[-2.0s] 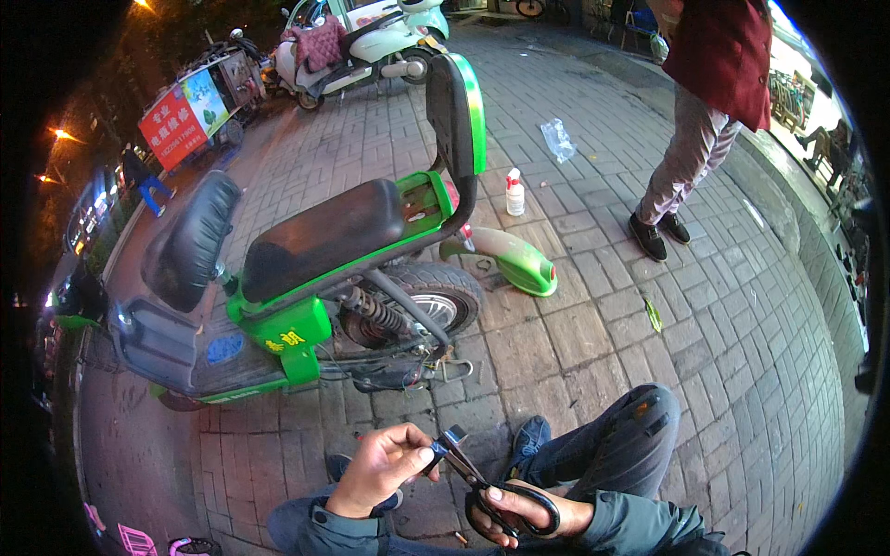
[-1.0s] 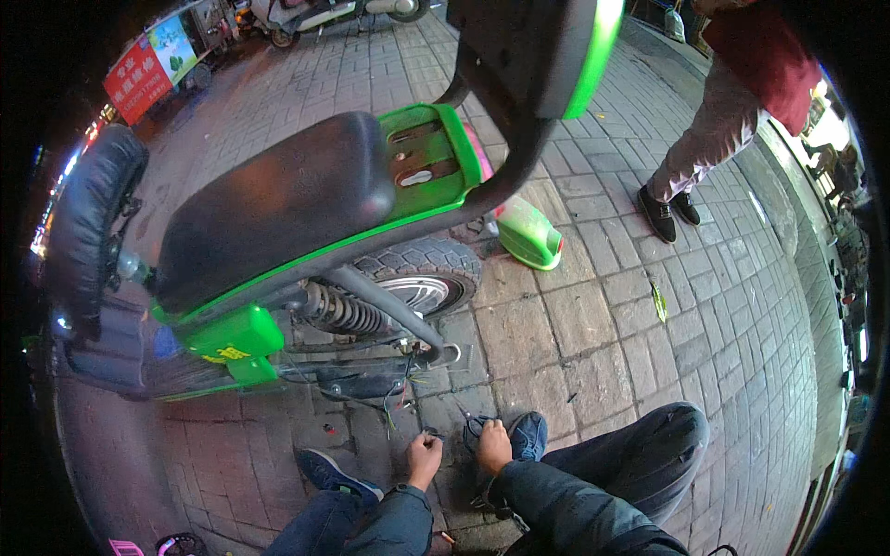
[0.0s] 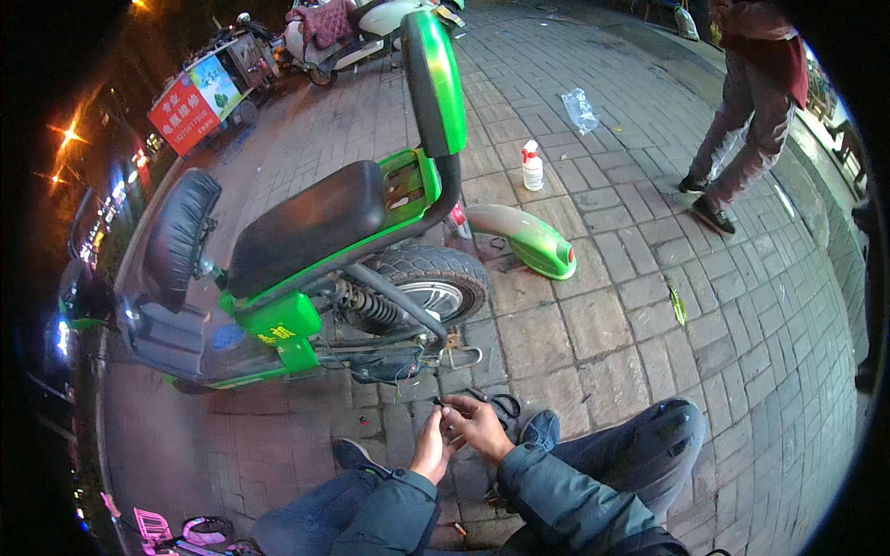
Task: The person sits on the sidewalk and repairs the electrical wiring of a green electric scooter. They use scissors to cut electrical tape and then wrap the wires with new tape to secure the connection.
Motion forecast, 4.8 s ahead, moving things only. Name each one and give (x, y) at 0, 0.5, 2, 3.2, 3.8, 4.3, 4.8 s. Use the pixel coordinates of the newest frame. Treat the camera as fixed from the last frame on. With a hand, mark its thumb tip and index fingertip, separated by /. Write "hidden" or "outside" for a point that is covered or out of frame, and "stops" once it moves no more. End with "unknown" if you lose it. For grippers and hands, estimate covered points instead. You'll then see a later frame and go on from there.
cut strip of black tape: (441, 403) (423, 386) (417, 387) (416, 393) (415, 389) (410, 384) (415, 377)
left hand: (434, 407)/(451, 409) (385, 380)/(385, 374) (408, 391)/(404, 385) (409, 389)/(411, 391) (414, 395)/(409, 386) (408, 386)/(406, 388) (410, 386)/(405, 382)
right hand: (444, 412)/(440, 407) (431, 391)/(435, 388) (422, 391)/(423, 389) (422, 396)/(421, 397) (419, 388)/(419, 396) (419, 382)/(410, 383) (424, 376)/(418, 378)

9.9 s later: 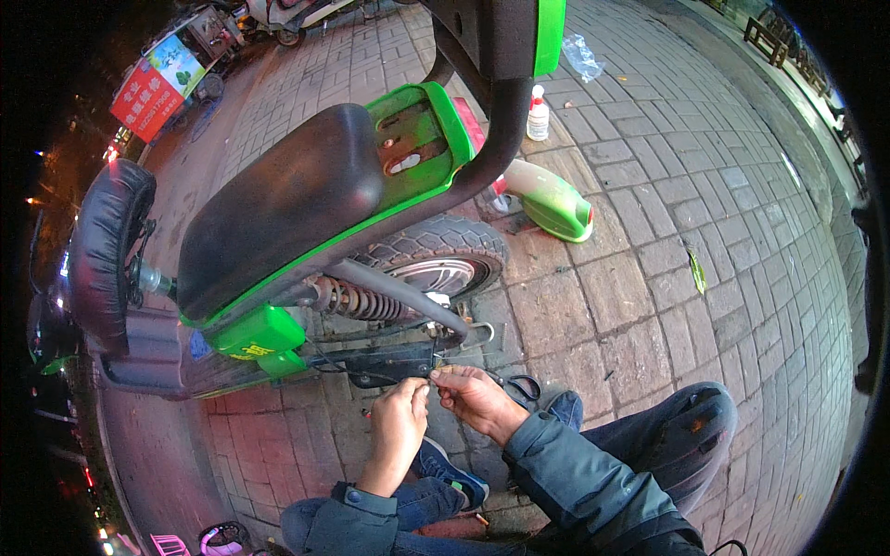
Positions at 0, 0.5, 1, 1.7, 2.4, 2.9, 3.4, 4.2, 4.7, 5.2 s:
left hand: (426, 389)/(423, 384) (422, 384)/(419, 384) (426, 387)/(421, 384) (401, 400)/(400, 374) (419, 400)/(418, 391) (409, 382)/(409, 383) (411, 389)/(412, 389) (415, 398)/(422, 389) (416, 389)/(416, 387) (428, 401)/(430, 389)
right hand: (434, 372)/(434, 378) (433, 371)/(435, 379) (433, 374)/(431, 378) (449, 386)/(446, 380) (430, 399)/(430, 393) (425, 395)/(426, 393) (418, 391)/(419, 385) (442, 382)/(434, 386) (420, 425)/(421, 416) (438, 395)/(436, 388)

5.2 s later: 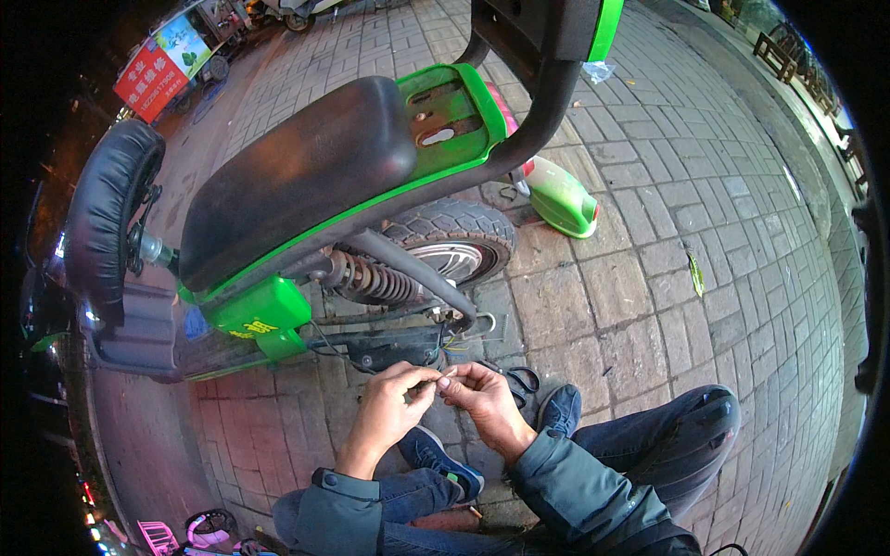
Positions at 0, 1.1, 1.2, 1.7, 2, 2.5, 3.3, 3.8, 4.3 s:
bundle of thin scooter wires: (438, 368) (443, 343) (445, 343) (445, 336) (447, 341) (437, 365) stops
left hand: (433, 386)/(436, 374) (447, 361)/(437, 334) (451, 362)/(444, 336) (439, 346)/(433, 341) (447, 360)/(441, 350) (428, 398)/(431, 378) (430, 374)/(433, 368) stops
right hand: (443, 381)/(441, 374) (449, 346)/(454, 333) (449, 344)/(453, 336) (451, 342)/(451, 339) (455, 333)/(457, 334) (447, 368)/(444, 365) (439, 356)/(432, 364) (429, 402)/(438, 394) (444, 387)/(448, 377)

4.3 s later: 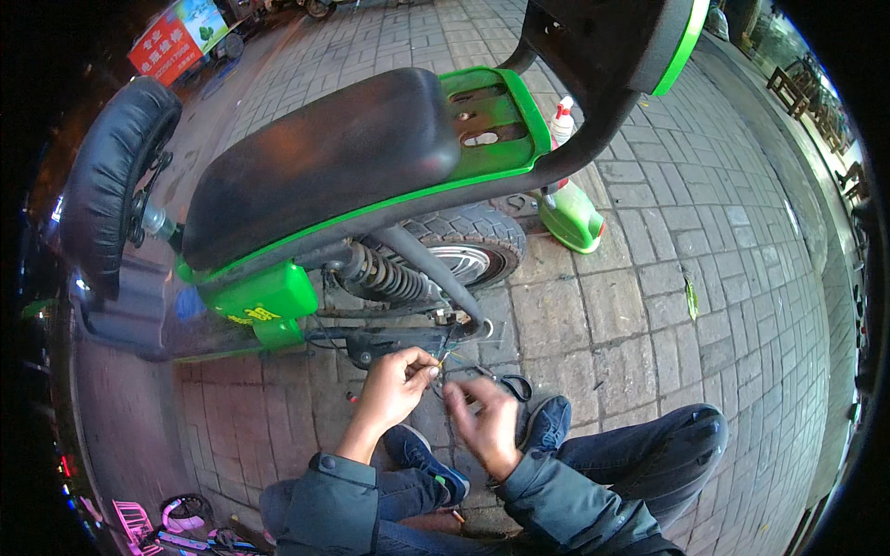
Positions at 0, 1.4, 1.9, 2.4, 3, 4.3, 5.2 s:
right hand: (446, 389)/(450, 380) (452, 383)/(452, 379) (453, 390)/(456, 375) (458, 383)/(459, 372) (456, 388)/(460, 370) (454, 384)/(455, 384) (460, 376)/(454, 384)

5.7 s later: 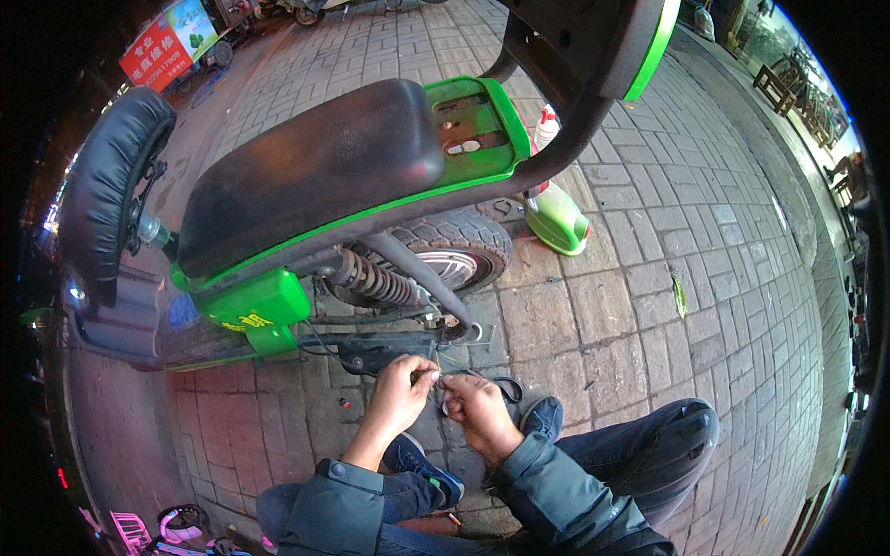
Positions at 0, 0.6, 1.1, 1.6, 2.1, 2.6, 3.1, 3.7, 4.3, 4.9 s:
right hand: (451, 374)/(447, 380) (449, 376)/(438, 365) (440, 359)/(443, 352) (441, 357)/(442, 350) (439, 362)/(440, 355) (440, 361)/(441, 354) (440, 366)/(441, 359) (441, 362)/(443, 354) (441, 362)/(443, 357) (454, 365)/(453, 342)

